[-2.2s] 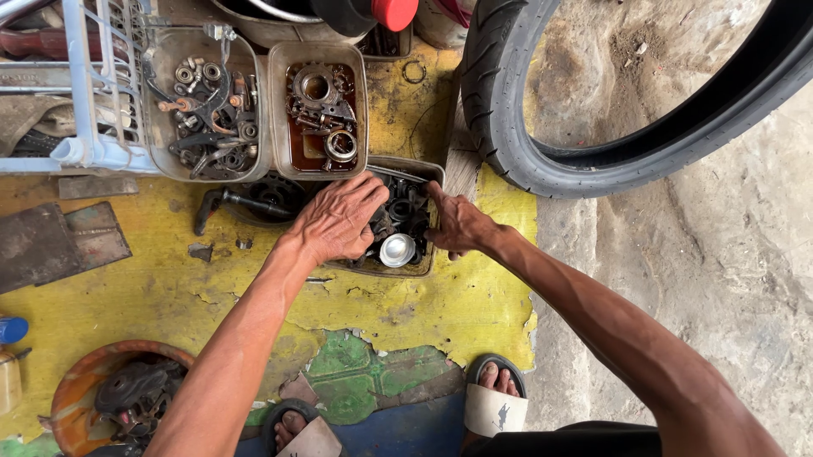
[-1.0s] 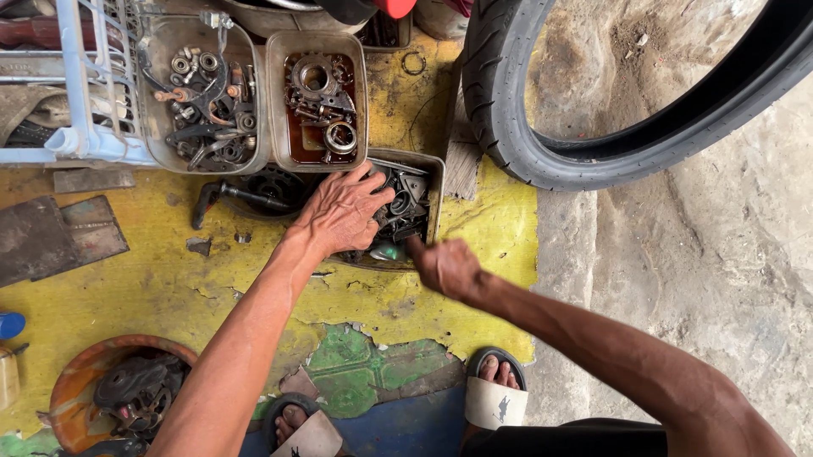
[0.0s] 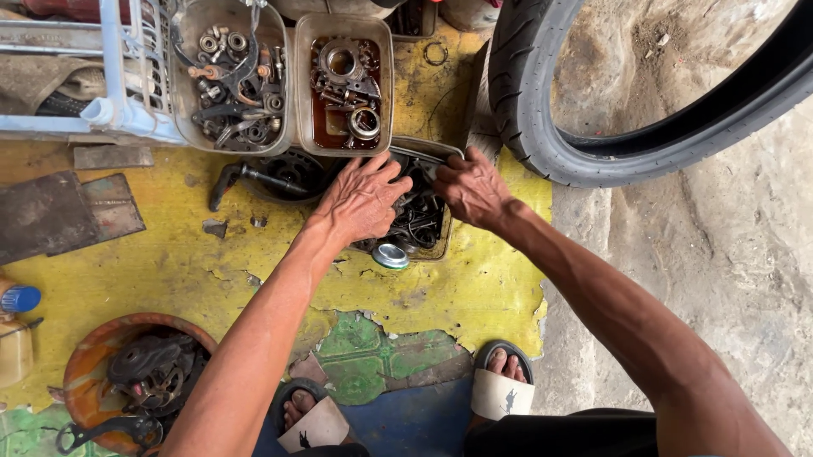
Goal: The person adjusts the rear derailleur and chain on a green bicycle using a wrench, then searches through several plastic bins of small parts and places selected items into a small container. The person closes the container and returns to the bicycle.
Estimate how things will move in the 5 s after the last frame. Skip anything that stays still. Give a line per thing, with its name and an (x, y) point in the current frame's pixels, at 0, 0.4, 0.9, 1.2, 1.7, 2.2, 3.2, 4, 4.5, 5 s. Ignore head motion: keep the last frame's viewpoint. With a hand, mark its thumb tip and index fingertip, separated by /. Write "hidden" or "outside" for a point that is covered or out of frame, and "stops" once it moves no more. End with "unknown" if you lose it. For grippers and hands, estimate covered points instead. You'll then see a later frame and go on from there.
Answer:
left hand: (383, 211)/(399, 185) (380, 211)/(402, 181) (379, 221)/(399, 196) (390, 209)/(408, 182) (385, 210)/(404, 188) (383, 207)/(400, 191) (413, 218)/(395, 195) (407, 204)/(390, 201) stops
right hand: (448, 185)/(451, 192) (433, 171)/(433, 168) (411, 164)/(413, 161) (440, 213)/(451, 217) (431, 244)/(433, 208) (429, 239)/(418, 209) (421, 188)/(432, 188) (436, 204)/(450, 216) (453, 180)/(451, 180) (431, 209)/(442, 210)

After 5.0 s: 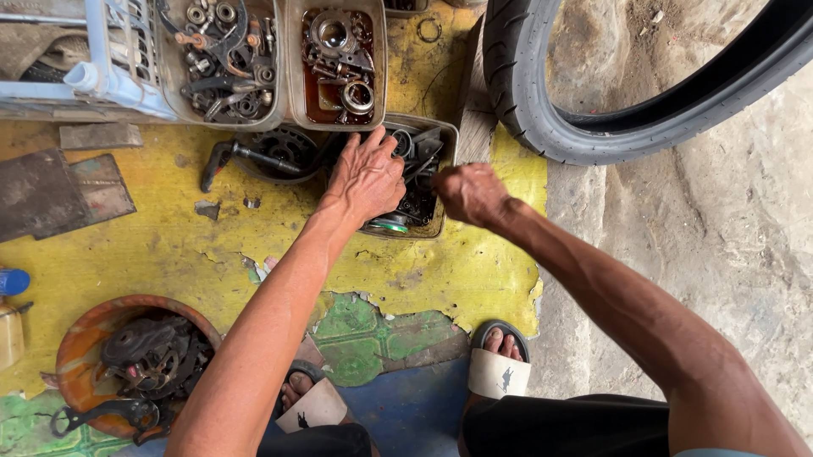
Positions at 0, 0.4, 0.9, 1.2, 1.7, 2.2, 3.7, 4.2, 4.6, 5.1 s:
left hand: (402, 183)/(385, 176) (401, 185)/(385, 177) (393, 185)/(381, 175) (386, 181)/(381, 171) (383, 183)/(378, 171) (376, 185)/(368, 173) (366, 189)/(360, 179) (366, 189)/(361, 178) (366, 188)/(361, 178) (377, 210)/(384, 162)
right hand: (427, 187)/(438, 188) (414, 175)/(417, 172) (424, 176)/(443, 185) (431, 186)/(437, 196) (429, 174)/(438, 159) (413, 162)/(423, 171) (448, 185)/(432, 192) (410, 184)/(422, 190) (441, 167)/(451, 181) (409, 214)/(423, 200)

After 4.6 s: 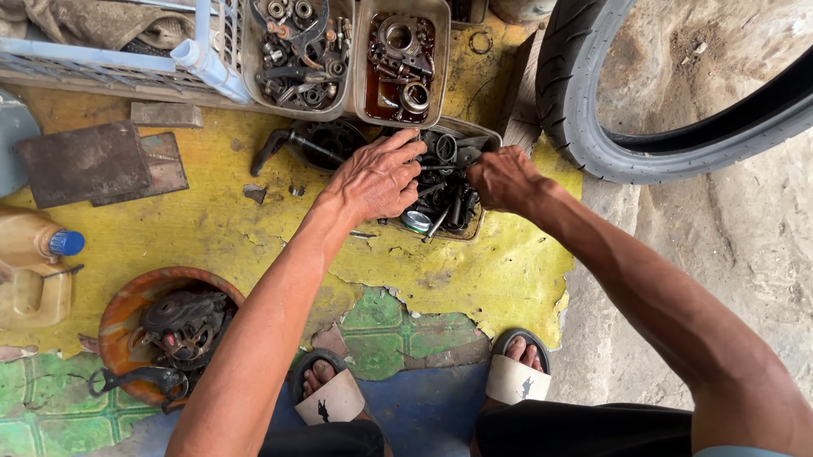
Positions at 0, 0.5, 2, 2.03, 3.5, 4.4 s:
rectangular plastic bin of dark metal parts: (441, 176) (441, 176) (459, 87) (460, 88) hidden (456, 77)
left hand: (411, 183)/(406, 174) (419, 205)/(430, 160) (401, 168)/(415, 142) (400, 170)/(413, 145) (55, 15)/outside outside
right hand: (482, 171)/(490, 185) (448, 212)/(461, 202) (463, 160)/(477, 152) (465, 162)/(478, 157) outside outside

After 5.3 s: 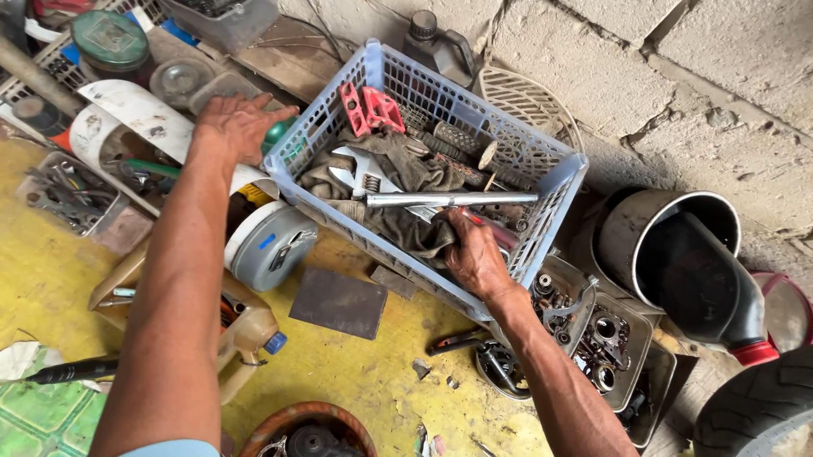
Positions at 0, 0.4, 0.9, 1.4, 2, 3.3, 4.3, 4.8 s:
small round translucent jar: hidden hidden hidden (298, 221) outside outside outside outside
green round lid with knob: (278, 132) (277, 126) (277, 160) (279, 230) outside outside outside outside
left hand: (263, 156)/(294, 105) (281, 171)/(289, 111) unknown
right hand: (450, 230)/(436, 226) (454, 236)/(442, 224) (447, 238)/(445, 236) (441, 251)/(442, 219) outside/(550, 437) outside outside outside/(567, 456)

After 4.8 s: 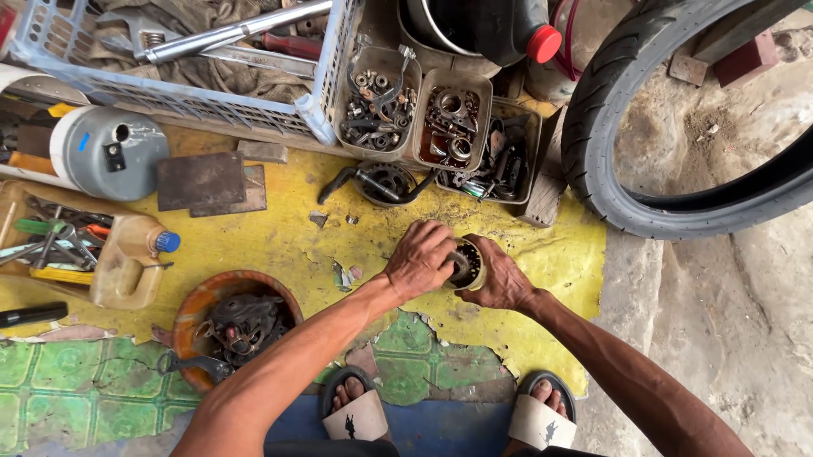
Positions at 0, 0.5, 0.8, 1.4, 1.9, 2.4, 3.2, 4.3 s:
small round translucent jar: (464, 264) (469, 257) (468, 259) (466, 259) (467, 258) (453, 250) (443, 239) (432, 219)
round metal gear: (456, 264) (417, 184) (359, 127) stops
left hand: (448, 260)/(447, 250) (423, 184)/(409, 178) (355, 122)/(343, 123) (350, 113)/(340, 120) (347, 124)/(338, 132) (424, 209)/(430, 213) (424, 202)/(435, 205) (431, 207)/(428, 177)
right hand: (460, 296)/(467, 238) (472, 288)/(479, 232) (472, 289)/(479, 234) (469, 291)/(476, 234) (470, 289)/(476, 233) (444, 284)/(465, 217) (435, 275)/(464, 202) (431, 260)/(461, 190)

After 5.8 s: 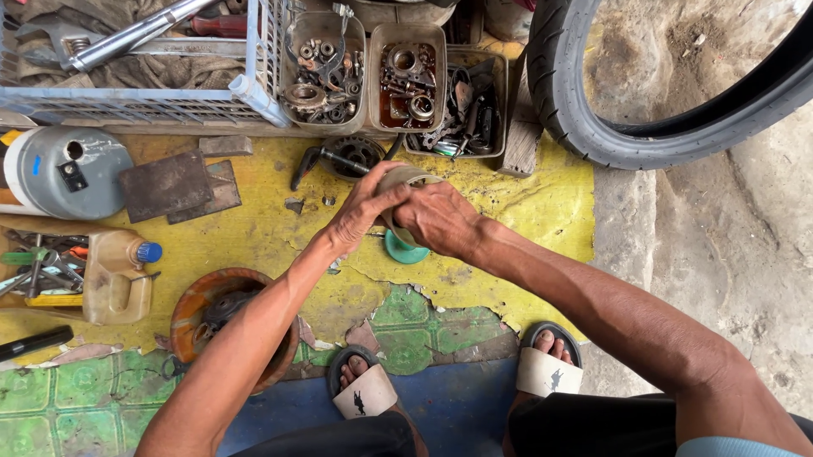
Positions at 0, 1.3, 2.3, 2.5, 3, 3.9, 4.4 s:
small round translucent jar: (406, 203) (389, 217) (388, 180) (391, 169) (378, 177) (386, 180) (373, 179)
left hand: (401, 191)/(407, 167) (385, 185)/(401, 183) (353, 159)/(364, 146) (362, 152)/(368, 133) (357, 142)/(369, 136) (390, 173)/(369, 130) (356, 150)/(362, 137)
right hand: (415, 215)/(419, 220) (424, 225)/(383, 188) (419, 184)/(421, 179) (408, 186)/(416, 179) (386, 206)/(399, 191) (395, 206)/(396, 211) (390, 199)/(397, 203)

